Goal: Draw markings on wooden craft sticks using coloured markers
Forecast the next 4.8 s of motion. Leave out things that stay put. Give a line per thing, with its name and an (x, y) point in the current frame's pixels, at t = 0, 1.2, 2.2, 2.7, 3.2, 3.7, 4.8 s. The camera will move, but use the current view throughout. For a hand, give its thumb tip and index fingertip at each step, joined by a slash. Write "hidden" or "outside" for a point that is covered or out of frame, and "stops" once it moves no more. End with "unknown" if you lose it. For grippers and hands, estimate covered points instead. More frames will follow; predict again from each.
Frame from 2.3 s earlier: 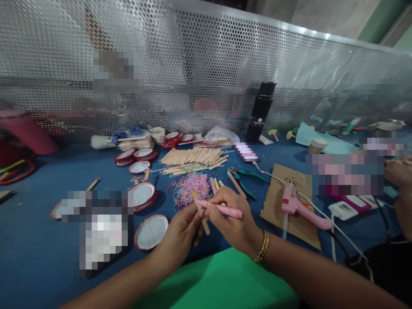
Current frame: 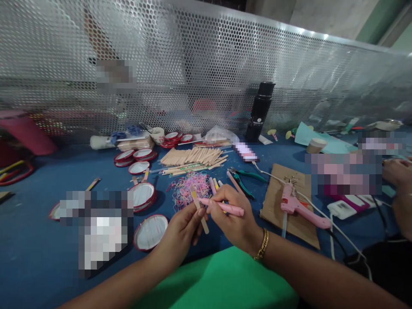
right hand: (211, 201)/(213, 208) (209, 203)/(210, 208) (210, 201)/(212, 208) (212, 200)/(215, 207) (210, 203)/(211, 209) (212, 200)/(213, 207) (195, 240)/(199, 203)

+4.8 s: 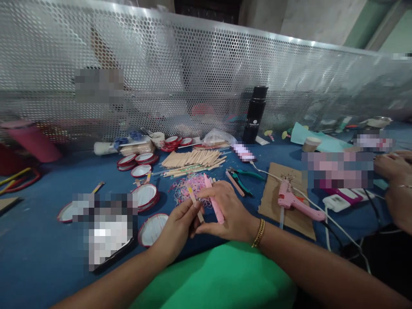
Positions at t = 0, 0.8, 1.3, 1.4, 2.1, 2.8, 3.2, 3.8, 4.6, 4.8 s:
pink marker: (214, 199) (216, 196) (216, 194) (217, 194) (226, 196) (222, 199) stops
left hand: (204, 202)/(201, 217) (209, 204)/(202, 221) (210, 206)/(208, 214) (209, 206)/(208, 212) (208, 206)/(207, 214) (211, 207)/(208, 216) (212, 209)/(209, 220) stops
right hand: (196, 234)/(199, 199) (200, 235)/(203, 194) (199, 236)/(203, 192) (199, 234)/(203, 192) (215, 193)/(208, 190) (212, 196)/(209, 192) (209, 200)/(207, 200) (210, 200)/(213, 202) (215, 198)/(218, 206) (216, 197)/(220, 204)

